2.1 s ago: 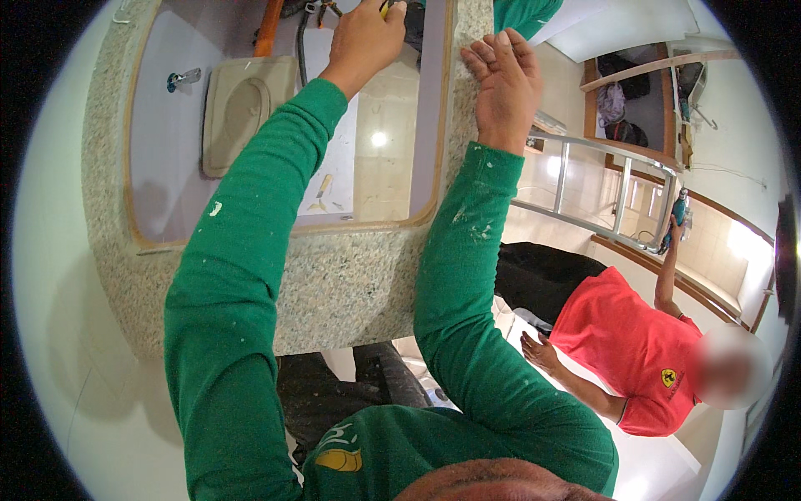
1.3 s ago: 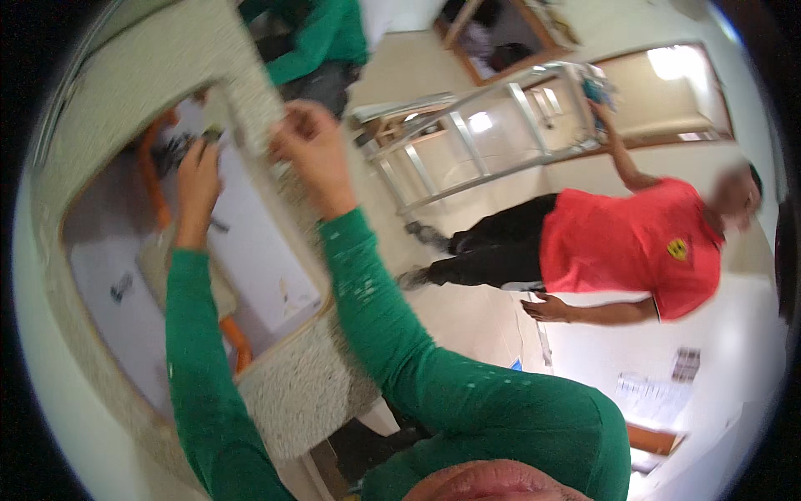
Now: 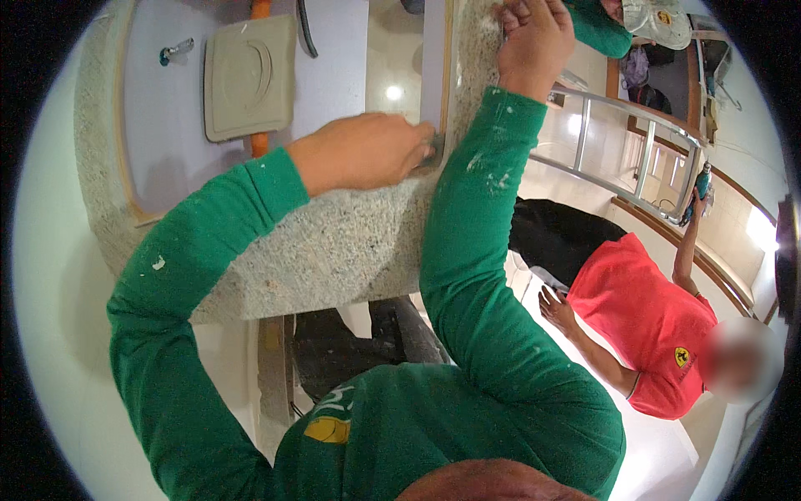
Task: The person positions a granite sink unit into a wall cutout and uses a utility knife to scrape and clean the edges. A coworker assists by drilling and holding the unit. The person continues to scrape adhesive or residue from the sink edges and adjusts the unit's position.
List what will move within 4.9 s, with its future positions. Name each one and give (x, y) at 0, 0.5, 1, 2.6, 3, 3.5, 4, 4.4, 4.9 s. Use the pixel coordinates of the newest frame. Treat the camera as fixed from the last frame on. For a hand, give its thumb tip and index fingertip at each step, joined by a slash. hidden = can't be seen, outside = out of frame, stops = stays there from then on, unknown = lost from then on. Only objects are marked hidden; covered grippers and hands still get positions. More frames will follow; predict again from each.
putty knife with black and yellow handle: (425, 147) (394, 148) (383, 159) (358, 128) (334, 129) (310, 129) (338, 127) (330, 133) (286, 163)
left hand: (421, 142)/(417, 127) (396, 167)/(365, 150) (383, 146)/(354, 138) (342, 5)/(337, 36) (320, 12)/(320, 34) (283, 13)/(282, 38) (327, 24)/(323, 45) (320, 32)/(316, 52) (277, 156)/(254, 149)

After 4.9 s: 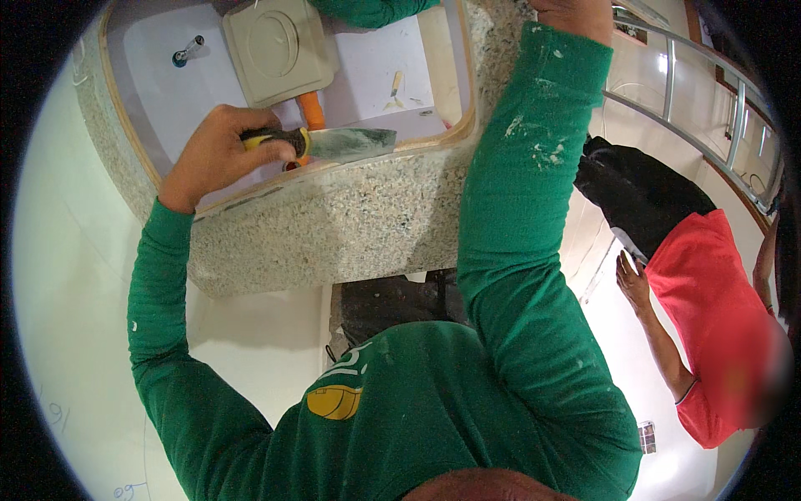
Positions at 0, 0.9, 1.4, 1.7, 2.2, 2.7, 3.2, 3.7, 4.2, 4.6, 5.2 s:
putty knife with black and yellow handle: (308, 143) (314, 128) (338, 105) (341, 106) (340, 107) (344, 108) (348, 106) (352, 102) (350, 94) (354, 92) (346, 95)
left hand: (293, 141)/(274, 134) (299, 139)/(273, 129) (319, 115)/(298, 107) (324, 116)/(306, 109) (329, 121)/(307, 109) (341, 117)/(317, 104) (345, 119)/(321, 105) (347, 117)/(329, 97) (346, 121)/(326, 90) (344, 117)/(331, 87) (340, 125)/(329, 89)

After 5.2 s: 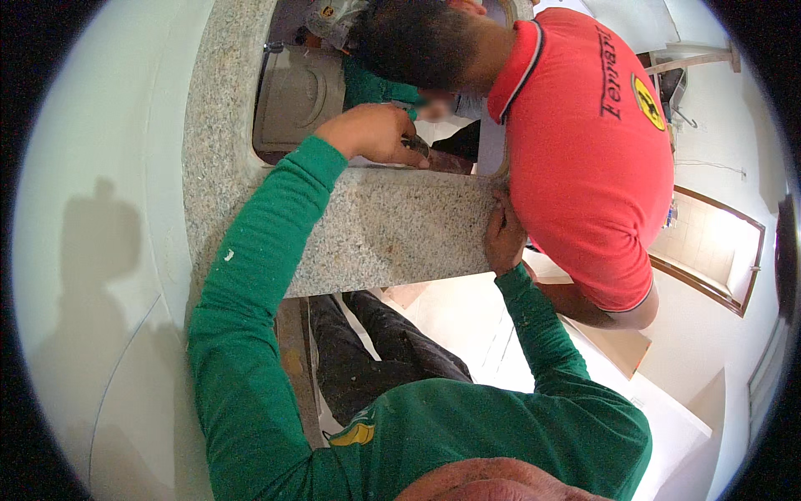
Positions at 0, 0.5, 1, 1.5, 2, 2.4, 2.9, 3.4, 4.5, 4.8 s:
putty knife with black and yellow handle: (424, 152) (424, 153) (424, 154) (424, 154) (390, 132) (394, 137) (371, 132) (377, 133) (370, 97) (365, 88)
left hand: (423, 168)/(400, 144) (421, 171)/(397, 149) (420, 170)/(398, 148) (420, 170)/(402, 149) (389, 149)/(366, 132) (379, 151)/(362, 133) (356, 149)/(337, 129) (365, 146)/(345, 124) (367, 109)/(341, 95) (363, 94)/(345, 76)
right hand: (500, 209)/(497, 197) (486, 218)/(496, 205) (491, 218)/(497, 204) (498, 212)/(500, 197) (497, 211)/(500, 202) (498, 210)/(497, 194) (500, 208)/(498, 189) (495, 206)/(499, 188) (498, 214)/(511, 211) (498, 211)/(505, 213)

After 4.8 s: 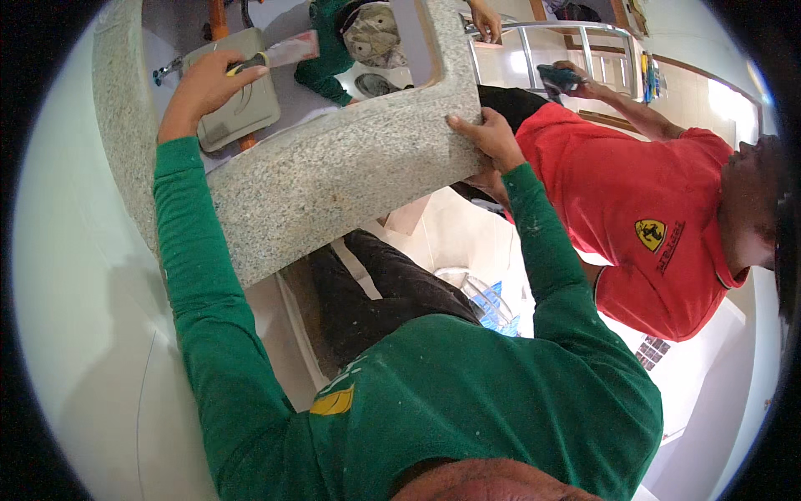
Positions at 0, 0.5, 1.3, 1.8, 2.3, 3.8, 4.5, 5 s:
putty knife with black and yellow handle: (265, 60) (198, 137) (165, 175) (158, 185) (155, 184) (181, 163) (185, 163) (191, 184)
left hand: (263, 67)/(244, 59) (210, 142)/(188, 137) (181, 182)/(161, 179) (175, 187)/(153, 186) (175, 190)/(151, 188) (192, 174)/(174, 169) (193, 180)/(173, 175) (204, 200)/(178, 194)
right hand: (450, 117)/(465, 115) (438, 114)/(469, 94) (476, 156)/(485, 138) (492, 182)/(500, 157) (485, 181)/(501, 168) (447, 96)/(448, 103) (448, 95)/(457, 86) (455, 114)/(460, 103)

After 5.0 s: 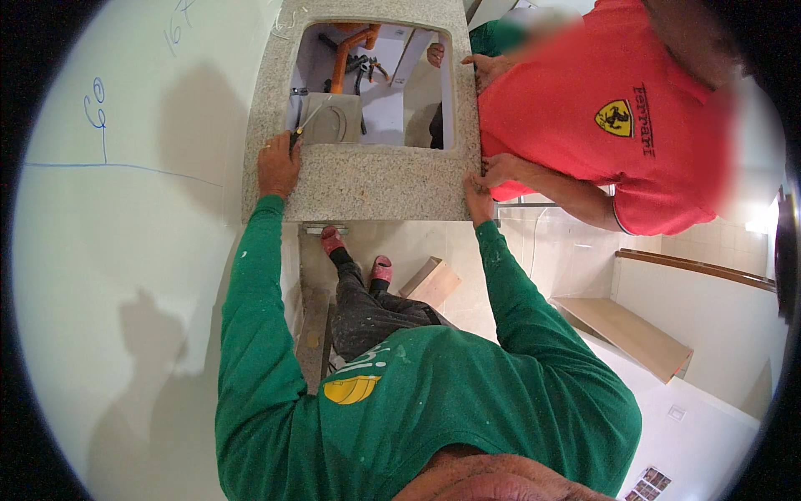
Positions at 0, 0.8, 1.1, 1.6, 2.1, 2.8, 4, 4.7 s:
right hand: (466, 179)/(477, 179) (468, 206)/(480, 222) (470, 206)/(479, 221) (473, 206)/(481, 221) (476, 209)/(484, 225) (476, 209)/(484, 226) (472, 207)/(482, 227) (472, 206)/(476, 218)

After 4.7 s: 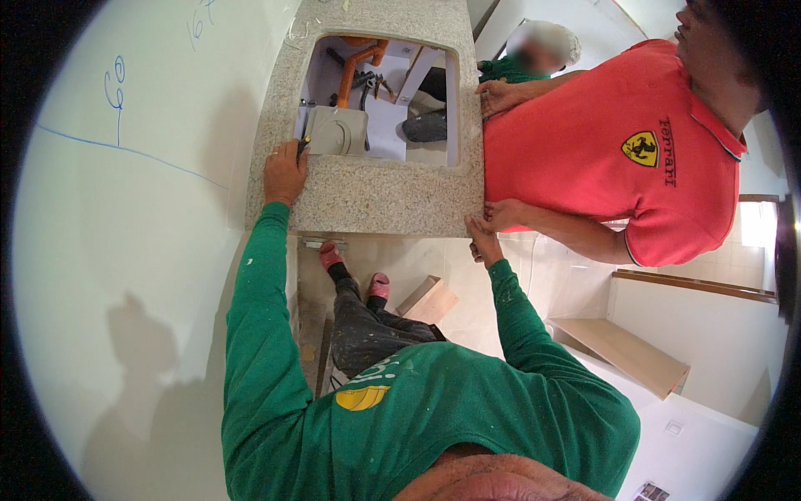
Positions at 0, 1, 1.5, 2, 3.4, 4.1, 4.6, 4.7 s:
right hand: (467, 217)/(470, 230) (472, 217)/(474, 225) (439, 230)/(455, 229) (400, 179)/(407, 160) (392, 184)/(398, 168) unknown

